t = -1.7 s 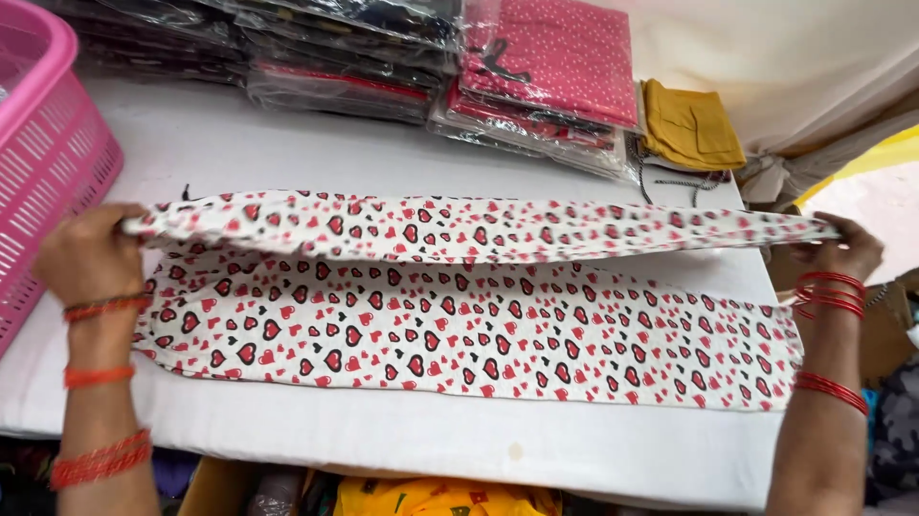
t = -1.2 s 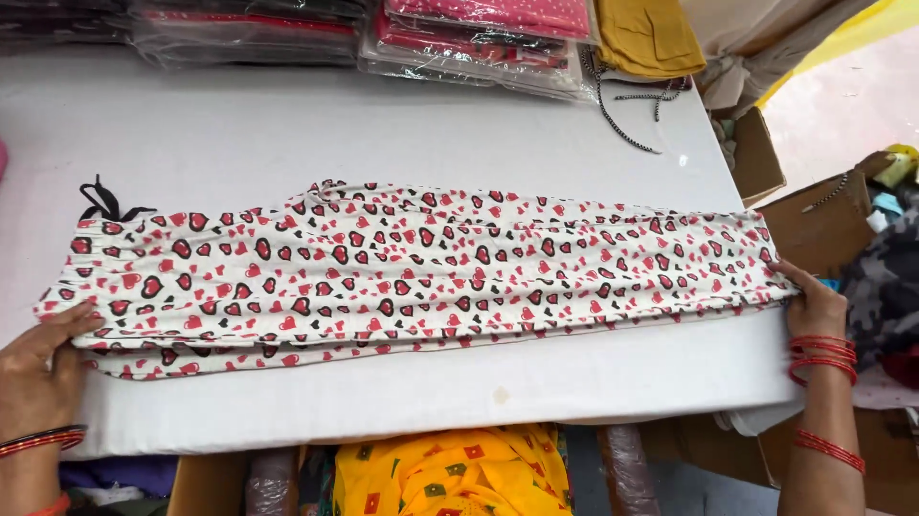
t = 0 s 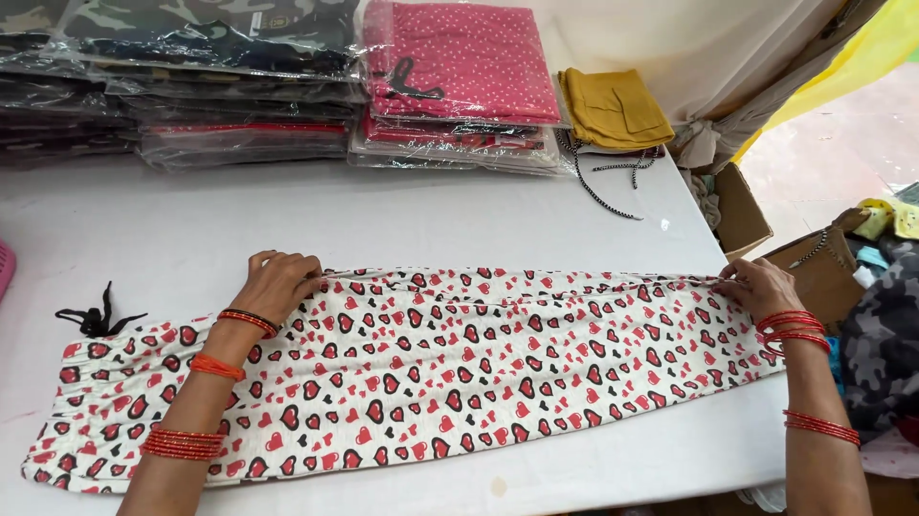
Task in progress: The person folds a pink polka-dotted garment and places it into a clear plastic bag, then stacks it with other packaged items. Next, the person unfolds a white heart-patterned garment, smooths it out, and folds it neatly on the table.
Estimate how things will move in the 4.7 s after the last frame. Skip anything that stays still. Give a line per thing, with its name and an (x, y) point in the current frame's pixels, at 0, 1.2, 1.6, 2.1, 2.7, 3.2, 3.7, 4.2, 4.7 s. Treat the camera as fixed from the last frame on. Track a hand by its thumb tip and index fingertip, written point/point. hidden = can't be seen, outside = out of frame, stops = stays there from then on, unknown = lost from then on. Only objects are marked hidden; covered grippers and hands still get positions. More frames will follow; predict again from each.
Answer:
left hand: (319, 284)/(313, 284) (311, 278)/(318, 267) (314, 275)/(322, 267) (318, 277)/(337, 263) (408, 438)/(429, 420) (404, 459)/(426, 433) (480, 407)/(500, 363) (485, 471)/(512, 427) (535, 427)/(541, 401)
right hand: (722, 284)/(725, 272) (731, 282)/(732, 276) (721, 277)/(719, 272) (726, 278)/(744, 262) (765, 380)/(764, 366) (792, 381)/(772, 366) (498, 355)/(488, 309) (702, 323)/(729, 289) (563, 351)/(556, 307)

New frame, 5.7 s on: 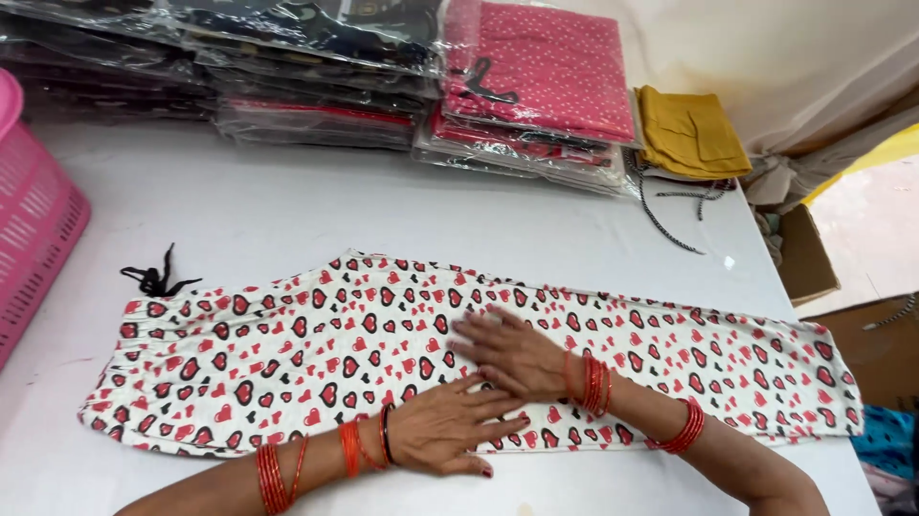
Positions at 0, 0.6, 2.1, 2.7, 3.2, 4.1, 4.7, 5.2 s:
white heart-patterned pants: (452, 355) (452, 355) (452, 355) (452, 355) (452, 355) (465, 370) (465, 357) (465, 357)
left hand: (490, 476)/(525, 422) (522, 502)/(551, 484) (293, 396)/(271, 346) (379, 336)/(385, 290) (395, 269)/(400, 237) (385, 257)/(376, 212) (492, 314)/(483, 261) (383, 333)/(377, 284)
right hand: (480, 369)/(450, 339) (341, 253)/(355, 211) outside (320, 492)/(293, 452) (344, 494)/(306, 432) (809, 311)/(811, 327) (667, 323)/(699, 282) (769, 346)/(802, 316)

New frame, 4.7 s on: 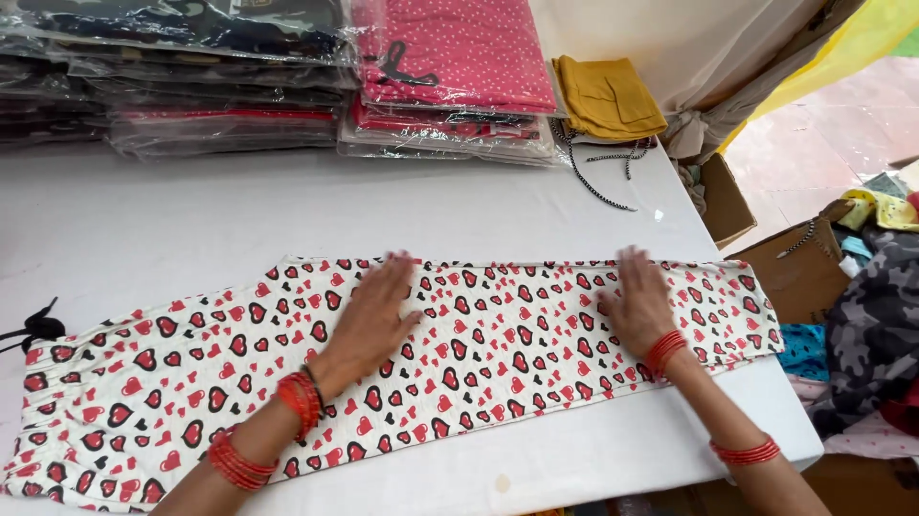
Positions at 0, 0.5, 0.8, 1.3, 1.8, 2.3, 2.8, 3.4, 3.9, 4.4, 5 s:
left hand: (423, 312)/(408, 258) (311, 350)/(299, 299) (259, 317)/(228, 277) (287, 277)/(278, 266) (286, 289)/(279, 273) (276, 350)/(278, 322) (337, 294)/(335, 258) (277, 283)/(249, 234) (316, 280)/(294, 235) (294, 278)/(277, 242) (298, 271)/(281, 234)
right hand: (600, 292)/(624, 248) (695, 299)/(721, 266) (717, 289)/(754, 280) (481, 333)/(467, 295) (330, 391)/(313, 336) (353, 336)/(337, 299) (354, 341)/(344, 299) (352, 349)/(344, 306) (321, 282)/(313, 245) (412, 262)/(407, 228) (753, 312)/(790, 302)

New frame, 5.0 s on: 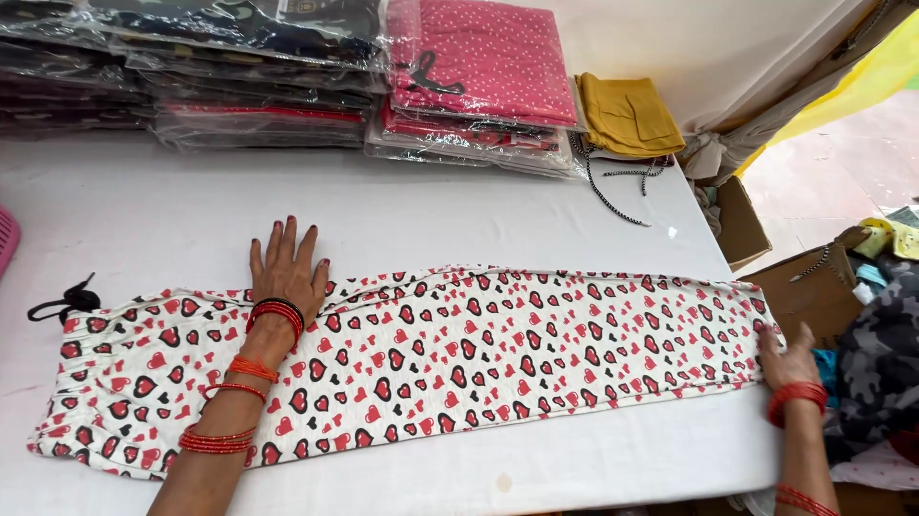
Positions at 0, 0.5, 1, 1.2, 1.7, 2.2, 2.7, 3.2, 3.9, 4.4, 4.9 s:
white heart-patterned pants: (409, 358) (421, 357) (384, 364) (350, 379) (345, 376) (351, 372) (462, 363) (461, 364) (453, 366) (456, 363) (460, 360)
left hand: (324, 263)/(310, 227) (314, 252)/(305, 218) (385, 282)/(405, 270) (347, 280)/(362, 287) (382, 323)/(396, 278) (399, 327)/(382, 258) (509, 336)/(489, 269) (497, 347)/(483, 291) (446, 334)/(447, 298) (460, 297)/(458, 283) (475, 287)/(465, 283)
right hand: (767, 331)/(805, 323) (762, 340)/(790, 347) (501, 301)/(495, 284) (462, 323)/(447, 287) (551, 304)/(574, 280) (549, 314)/(565, 302) (667, 303)/(683, 293) (517, 415)/(521, 384) (490, 409)/(491, 398) (491, 403)/(490, 397) (485, 412)/(484, 400)

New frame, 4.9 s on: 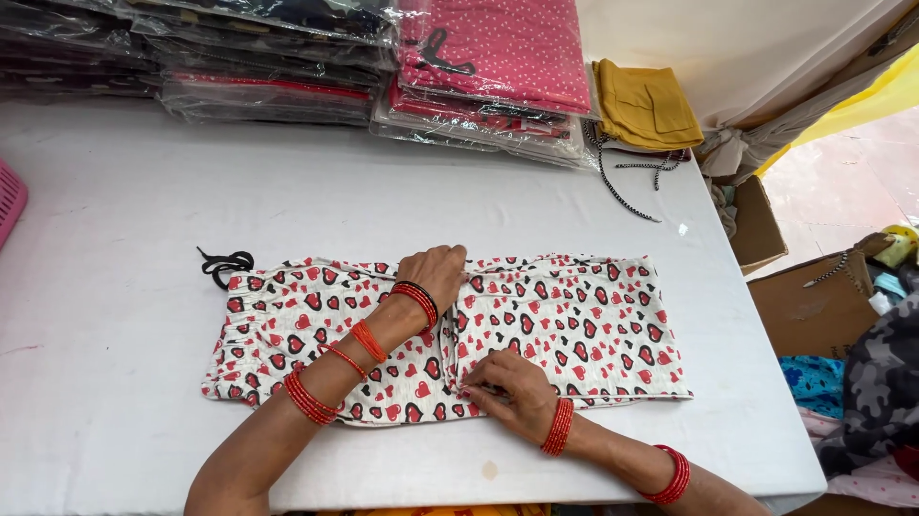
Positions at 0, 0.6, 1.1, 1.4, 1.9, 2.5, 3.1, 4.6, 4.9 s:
left hand: (467, 270)/(457, 265) (534, 316)/(530, 280) (505, 334)/(483, 270) (518, 331)/(502, 272) (516, 336)/(498, 276) (543, 392)/(565, 354) (556, 475)/(598, 437) (521, 340)/(512, 294) (508, 330)/(491, 273)
right hand: (468, 394)/(468, 382) (523, 349)/(518, 327) (533, 403)/(510, 361) (554, 371)/(535, 338) (549, 290)/(554, 247) (538, 290)/(544, 242) (475, 258)/(472, 214) (510, 299)/(521, 249) (586, 270)/(600, 232)

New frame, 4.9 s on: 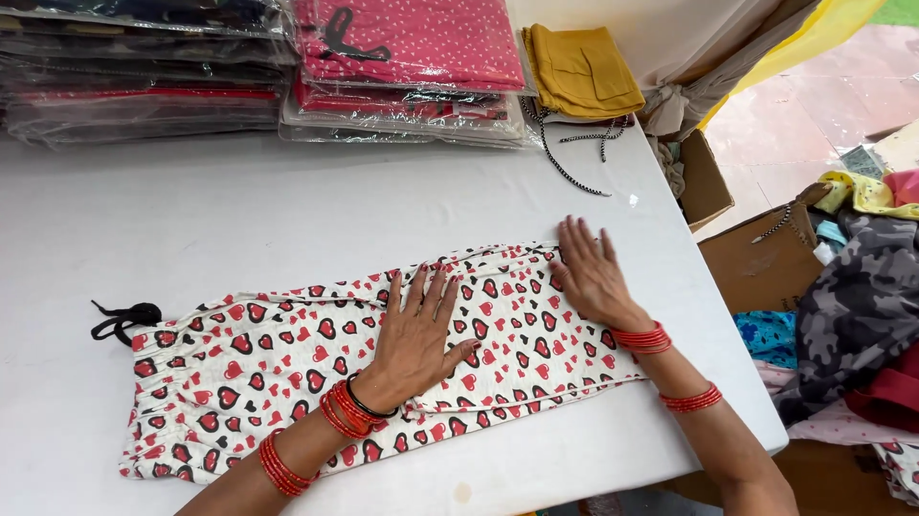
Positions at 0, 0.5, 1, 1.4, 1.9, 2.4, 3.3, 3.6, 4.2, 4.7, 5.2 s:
white heart-patterned pants: (382, 364) (382, 364) (382, 364) (395, 365) (401, 379) (459, 402) (386, 363) (373, 370) stops
left hand: (476, 341)/(452, 280) (503, 351)/(483, 285) (470, 411)/(434, 342) (502, 372)/(449, 305) (447, 331)/(393, 290) (501, 342)/(476, 300) (463, 421)/(493, 401) unknown
right hand: (553, 263)/(564, 220) (530, 294)/(549, 246) (629, 309)/(653, 278) (608, 300)/(625, 289) (646, 273)/(628, 265) (688, 188)/(662, 171) (278, 366)/(271, 312) (259, 385)/(251, 332) (426, 414)/(409, 344) (468, 490)/(434, 450) (447, 270)/(451, 232)

